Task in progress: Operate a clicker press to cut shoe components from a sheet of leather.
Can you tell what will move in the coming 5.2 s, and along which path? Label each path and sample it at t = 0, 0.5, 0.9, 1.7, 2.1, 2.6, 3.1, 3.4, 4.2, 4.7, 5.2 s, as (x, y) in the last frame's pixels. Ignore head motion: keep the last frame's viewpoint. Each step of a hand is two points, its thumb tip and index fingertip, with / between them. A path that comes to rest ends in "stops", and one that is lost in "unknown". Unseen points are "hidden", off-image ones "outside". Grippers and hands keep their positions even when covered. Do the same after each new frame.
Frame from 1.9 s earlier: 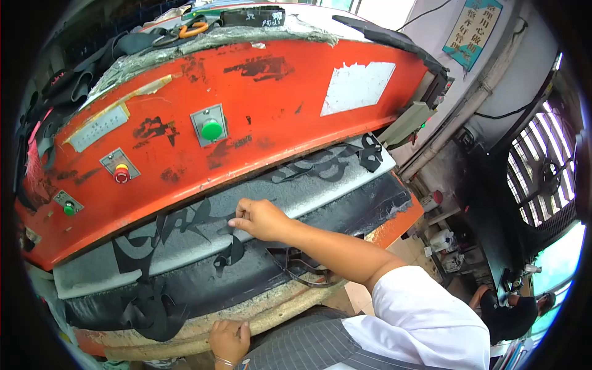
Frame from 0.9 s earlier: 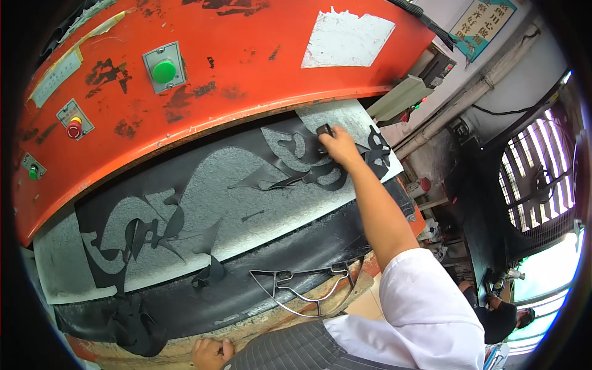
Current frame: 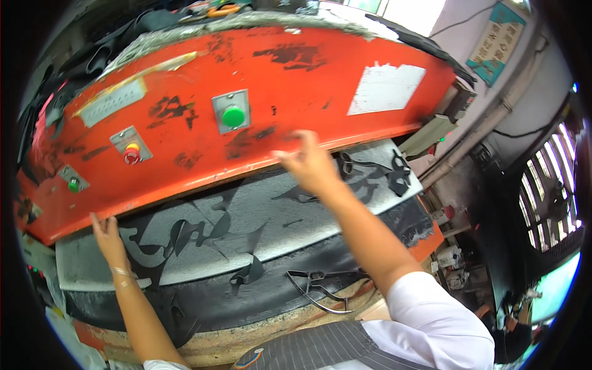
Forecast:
small steel cutting die: (344, 165) hidden hidden (356, 180) (129, 282) (118, 282) (109, 293) (109, 293) (109, 293) (125, 239) (151, 301)
bunch of black leather scraps: (171, 314) (171, 314) (171, 314) (171, 314) (171, 314) (171, 314) (171, 314) (171, 314) (171, 314) (158, 298) (119, 314)
left hand: (109, 216)/(96, 211) (175, 292)/(177, 294) (265, 337)/(261, 340) (161, 303)/(159, 300) (143, 281)/(123, 265) (145, 281)/(125, 263) (114, 273)/(110, 263) (81, 249)/(85, 258) (186, 349)/(180, 341) (179, 331)/(164, 314) (125, 322)/(121, 312)
right hand: (276, 156)/(297, 137) (257, 190)/(268, 184) (355, 170)/(357, 173) (367, 179)/(360, 162) (153, 273)/(144, 279) (153, 285)/(140, 259) (196, 221)/(209, 194) (290, 133)/(337, 112) (119, 255)/(124, 249) (127, 229)/(139, 228) (150, 313)/(149, 303)

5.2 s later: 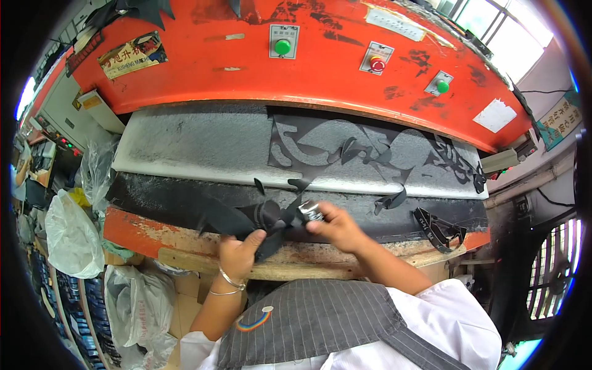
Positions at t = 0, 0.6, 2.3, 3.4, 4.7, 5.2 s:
small steel cutting die: (311, 212) (328, 238) hidden (347, 246) stops
black leather sheet: (375, 139) (375, 139) (375, 139) (360, 146) (360, 145) (375, 150)
bunch of black leather scraps: (254, 220) (309, 258) hidden hidden hidden hidden
left hand: (263, 231)/(256, 218) (328, 260)/(317, 247) outside (270, 123)/(258, 125) (270, 120)/(258, 121) (255, 147)/(245, 151)
right hand: (306, 225)/(303, 214) (324, 252)/(321, 244) (430, 181)/(431, 171) (436, 158)/(438, 153) (435, 160)/(436, 154) (434, 184)/(435, 175)

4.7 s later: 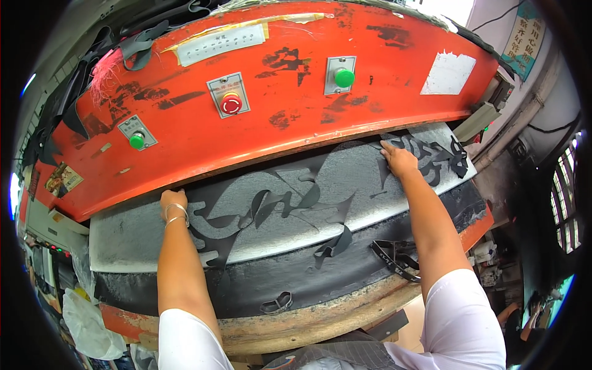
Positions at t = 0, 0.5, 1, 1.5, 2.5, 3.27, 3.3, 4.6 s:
large curved steel cutting die: (398, 258) (398, 258) (398, 258) (398, 258) (380, 252) (245, 208) (247, 208) hidden
black leather sheet: (282, 176) (298, 174) (310, 163) (300, 172) (249, 186) stops
left hand: (181, 189)/(175, 194) (177, 222)/(171, 227) (220, 250)/(202, 242) (208, 310)/(200, 299) (226, 346)/(231, 322) (186, 221)/(169, 198) (186, 221)/(170, 197) (232, 342)/(230, 346)
right hand: (382, 151)/(382, 142) (391, 180)/(390, 168) (417, 158)/(428, 146) (461, 189)/(463, 183) (383, 312)/(378, 276) (254, 229)/(250, 195) (253, 229)/(250, 195) (312, 344)/(304, 318)

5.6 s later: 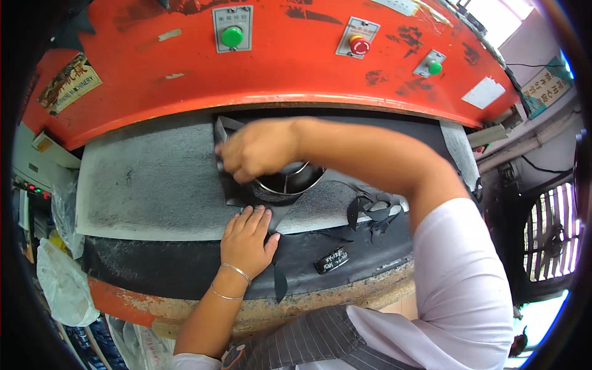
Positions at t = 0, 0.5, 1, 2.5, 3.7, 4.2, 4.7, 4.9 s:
large curved steel cutting die: (282, 176) (313, 142) (317, 144) hidden (398, 162) (436, 239) (387, 148) (384, 147)
black leather sheet: (370, 125) (370, 125) (370, 125) (370, 125) (370, 125) (380, 146) (380, 160) (378, 164)
left hand: (276, 237)/(268, 213) (259, 178)/(250, 158) (251, 172)/(247, 166) (315, 329)/(309, 326) (347, 238)/(335, 213) (322, 201)/(332, 184) (385, 221)/(382, 204) (385, 236)/(379, 234)
right hand: (251, 173)/(249, 168) (342, 132)/(343, 129) (355, 174)/(359, 142) (342, 326)/(339, 313) (367, 167)/(361, 150) (438, 234)/(430, 238) (373, 143)/(367, 146) (368, 146)/(361, 148)

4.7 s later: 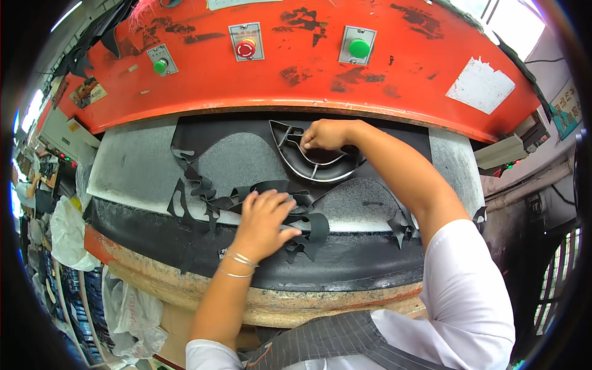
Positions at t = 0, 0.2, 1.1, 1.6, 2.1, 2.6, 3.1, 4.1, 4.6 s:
large curved steel cutting die: (316, 153) (318, 153) (318, 162) (319, 159) (317, 156) (317, 156) (317, 156) (358, 145) (359, 147)
left hand: (293, 229)/(290, 209) (290, 245)/(283, 240) (280, 198)/(279, 183) (289, 197)/(287, 184) (139, 111)/(144, 118) (288, 291)/(283, 288) (291, 282)/(283, 280) (295, 176)/(290, 156) (294, 164)/(291, 159)
right hand: (310, 148)/(307, 152) (307, 151)/(305, 154) (334, 188)/(340, 179) (340, 190)/(345, 182) (366, 113)/(381, 107) (322, 307)/(322, 289) (327, 271)/(326, 263) (382, 136)/(384, 136) (393, 182)/(393, 154)

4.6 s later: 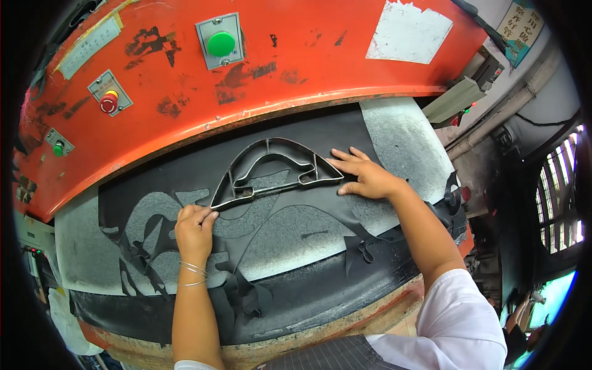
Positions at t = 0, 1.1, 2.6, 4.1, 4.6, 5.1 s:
large curved steel cutting die: (274, 172) (271, 182) (271, 182) (360, 325) (470, 244) (491, 258)
black leather sheet: (245, 153) (245, 153) (245, 153) (245, 153) (245, 153) (262, 142)
left hand: (213, 214)/(209, 209) (176, 217)/(173, 211) (282, 361)/(279, 359) (308, 342)/(302, 338) (258, 292)/(239, 264) (355, 175)/(364, 160)
right hand: (337, 192)/(326, 158) (339, 195)/(339, 156) (295, 263)/(295, 221) (378, 369)/(373, 314) (466, 248)/(457, 226) (486, 275)/(480, 249)

